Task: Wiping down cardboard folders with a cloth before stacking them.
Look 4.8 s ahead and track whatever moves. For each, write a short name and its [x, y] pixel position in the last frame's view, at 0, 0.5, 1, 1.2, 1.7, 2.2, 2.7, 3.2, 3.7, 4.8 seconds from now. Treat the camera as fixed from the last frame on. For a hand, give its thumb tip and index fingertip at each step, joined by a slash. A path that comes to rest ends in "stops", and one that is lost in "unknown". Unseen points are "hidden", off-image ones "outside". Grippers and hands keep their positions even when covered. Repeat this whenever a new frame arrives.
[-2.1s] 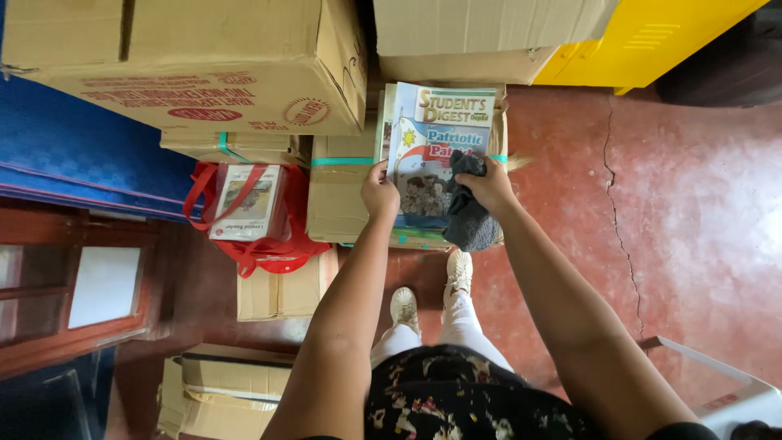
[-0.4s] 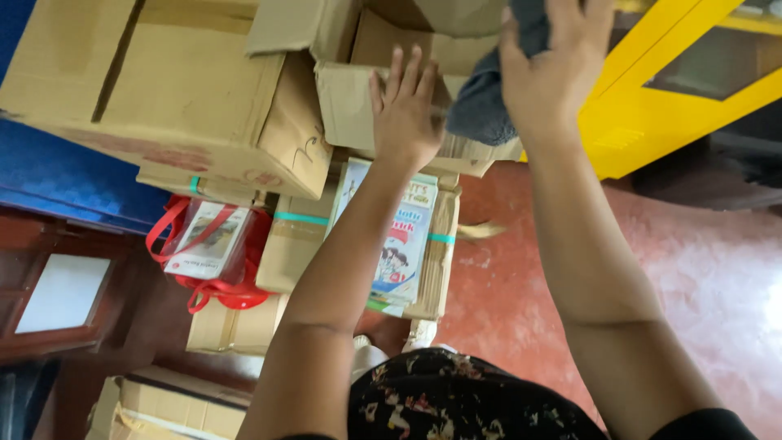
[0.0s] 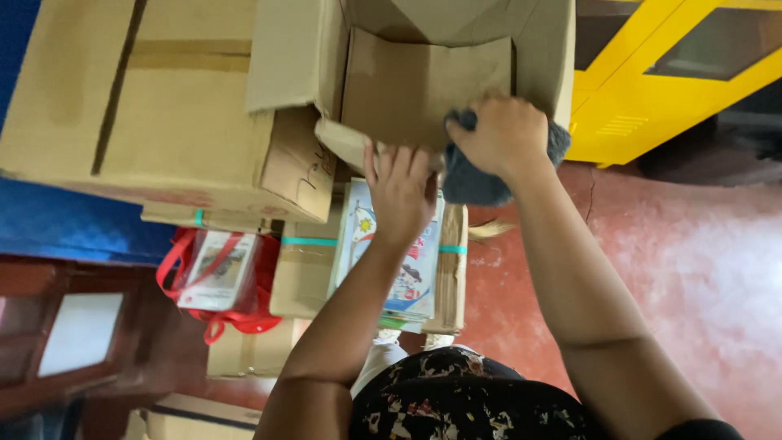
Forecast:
dark grey cloth: [486, 169] [506, 232] [501, 240] [494, 243] [496, 246] [495, 244] [502, 196] [504, 139] [649, 156] [643, 154]
brown cardboard folder: [425, 95] [425, 95] [446, 107] [441, 107] [441, 115] [443, 120] [459, 103] [504, 60] [749, 116] [560, 132]
open cardboard box: [434, 79] [455, 92] [451, 100] [446, 101] [447, 111] [446, 113] [457, 100] [451, 103] stops
left hand: [440, 176]/[429, 157] [449, 202]/[437, 204] [449, 168]/[458, 125] [443, 167]/[466, 136] [441, 154]/[443, 141] [458, 161]/[447, 155] [447, 120]/[455, 109] [436, 69]/[453, 54] [583, 42]/[571, 66] [486, 123]/[488, 127]
right hand: [444, 126]/[473, 121] [472, 190]/[489, 191] [465, 202]/[482, 200] [457, 208]/[475, 203] [458, 206]/[474, 204] [458, 203]/[474, 200] [471, 168]/[492, 164] [505, 112]/[516, 109] [685, 130]/outside [716, 83]/[765, 68]

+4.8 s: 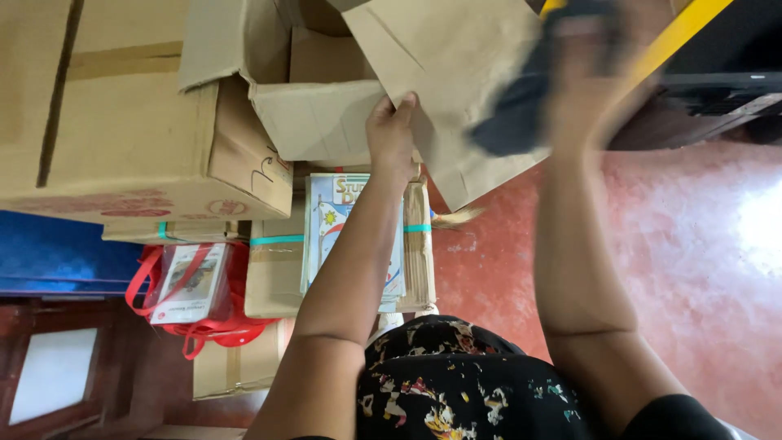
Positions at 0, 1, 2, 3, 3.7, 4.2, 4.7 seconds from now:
dark grey cloth: [538, 92] [431, 78] [525, 62] [577, 82] [520, 59] [608, 62] [607, 126]
brown cardboard folder: [458, 79] [481, 91] [455, 105] [452, 71] [471, 82] [541, 62] [494, 99]
left hand: [411, 95]/[415, 99] [403, 111]/[410, 111] [408, 106]/[405, 124] [394, 86]/[385, 75] [435, 64]/[419, 42] [487, 37]/[470, 1] [446, 105]/[443, 94]
right hand: [580, 15]/outside [417, 85]/[416, 62] [532, 17]/[543, 9] [620, 48]/[637, 45] outside [598, 18]/outside [565, 90]/[581, 75]

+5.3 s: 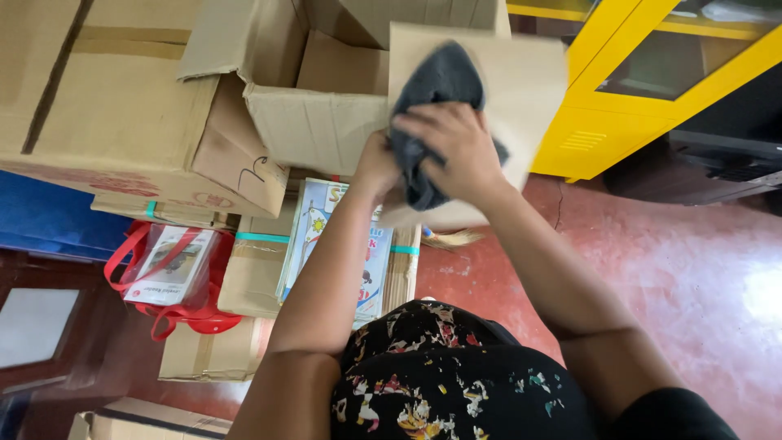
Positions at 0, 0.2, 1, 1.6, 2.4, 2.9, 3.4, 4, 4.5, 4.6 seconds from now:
dark grey cloth: [437, 116] [479, 102] [575, 83] [568, 107] [531, 88] [542, 126] [404, 127] [411, 126] [556, 130] [542, 140]
brown cardboard folder: [474, 122] [467, 127] [453, 127] [429, 86] [454, 75] [445, 78] [455, 82] [472, 101] [443, 124] [439, 119]
left hand: [427, 152]/[430, 139] [425, 152]/[425, 142] [414, 150]/[413, 136] [383, 89]/[384, 90] [413, 127]/[413, 112] [385, 130]/[388, 121] [397, 136]/[395, 116] [398, 156]/[405, 143] [360, 156]/[369, 143] [357, 157]/[365, 145]
right hand: [432, 161]/[397, 122] [467, 130]/[452, 92] [590, 61]/[642, 25] [585, 92]/[637, 76] [521, 72]/[586, 27] [552, 121]/[584, 101] [412, 159]/[397, 114] [410, 161]/[392, 114] [571, 85]/[600, 78] [559, 95]/[585, 81]

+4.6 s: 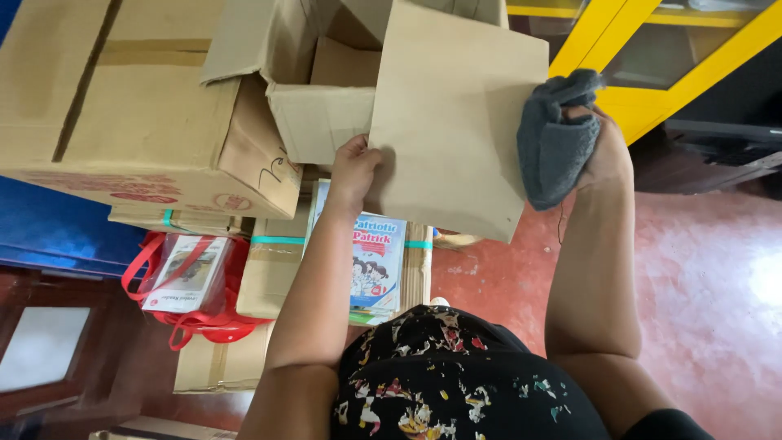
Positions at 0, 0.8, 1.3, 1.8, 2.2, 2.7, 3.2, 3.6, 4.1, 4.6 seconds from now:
dark grey cloth: [556, 138] [469, 196] [436, 237] [407, 254] [397, 260] [385, 251] [409, 200] [459, 130] [467, 14] [457, 51]
brown cardboard folder: [455, 120] [424, 122] [387, 172] [364, 207] [362, 228] [357, 227] [364, 241] stops
left hand: [374, 159]/[381, 148] [368, 146]/[343, 98] [339, 214]/[325, 179] [313, 248]/[310, 209] [318, 251]/[319, 217] [351, 252]/[345, 217] [360, 211]/[351, 163] [390, 162]/[382, 103] [396, 68]/outside [404, 47]/[405, 34]
right hand: [572, 94]/[596, 79] [465, 180]/[480, 140] [426, 227]/[446, 189] [396, 247]/[414, 216] [387, 250]/[407, 223] [375, 253]/[379, 217] [397, 214]/[387, 165] [448, 156]/[424, 102] [464, 40]/outside [434, 37]/[425, 26]

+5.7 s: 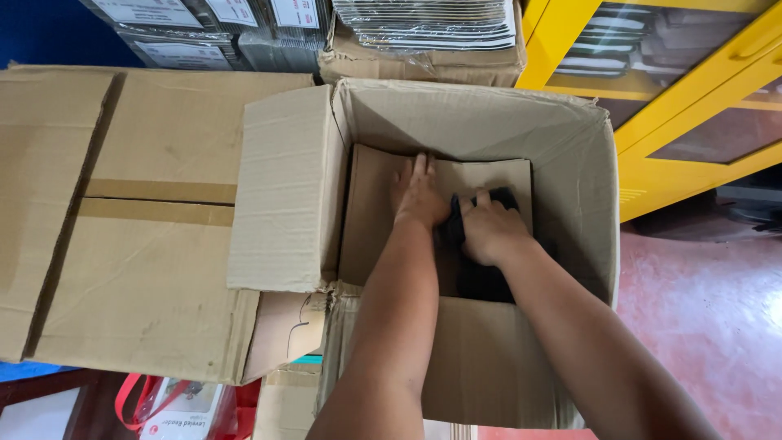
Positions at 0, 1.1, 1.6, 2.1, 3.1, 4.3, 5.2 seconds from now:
dark grey cloth: [486, 242] [673, 292] outside [657, 392] [700, 274] [693, 343] outside
brown cardboard folder: [437, 222] hidden outside outside outside outside outside
left hand: [435, 194]/[429, 158] [539, 299]/[484, 285] [508, 285]/[497, 245] [553, 345]/[547, 336] [503, 347]/[483, 363] [478, 341]/[478, 334] outside
right hand: [478, 237]/[464, 199] [636, 297]/[734, 262] outside [625, 403]/[696, 398] [721, 275]/[744, 244] [683, 354]/[735, 351] outside

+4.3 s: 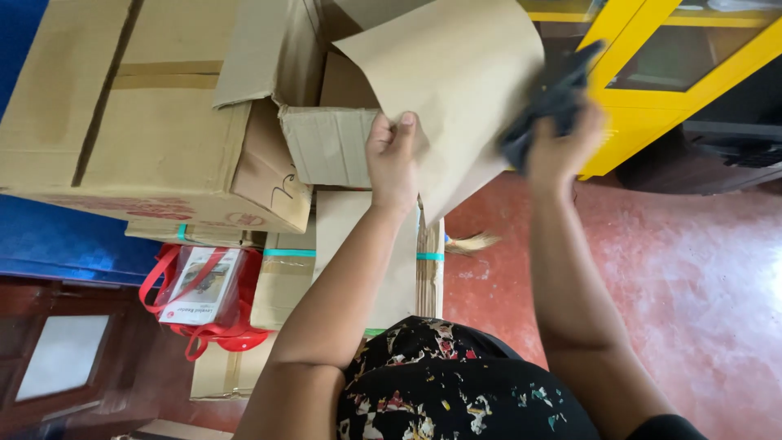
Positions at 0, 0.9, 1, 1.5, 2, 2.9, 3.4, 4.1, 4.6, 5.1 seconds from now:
dark grey cloth: [550, 108] [574, 97] [615, 91] [774, 161] [573, 103] [477, 85] [408, 130] [456, 134] [421, 135] [606, 80]
brown cardboard folder: [452, 95] [520, 121] [536, 110] [619, 137] [501, 118] [492, 145] [494, 108] [466, 87] [498, 125] [468, 131]
left hand: [403, 117]/[404, 115] [522, 167]/[544, 132] [525, 158]/[541, 110] [506, 104]/[495, 68] [432, 138]/[438, 129] [416, 159]/[421, 159] [419, 138]/[420, 130] [414, 134]/[412, 112] [424, 152]/[424, 144] [391, 158]/[397, 142]
right hand: [551, 126]/[570, 98] [546, 113]/[602, 67] [597, 112]/[652, 70] [769, 125]/outside [551, 137]/[596, 102] [492, 108]/[502, 63] [438, 165]/[438, 125] [477, 161]/[488, 124] [450, 153]/[445, 105] [580, 97]/[645, 70]

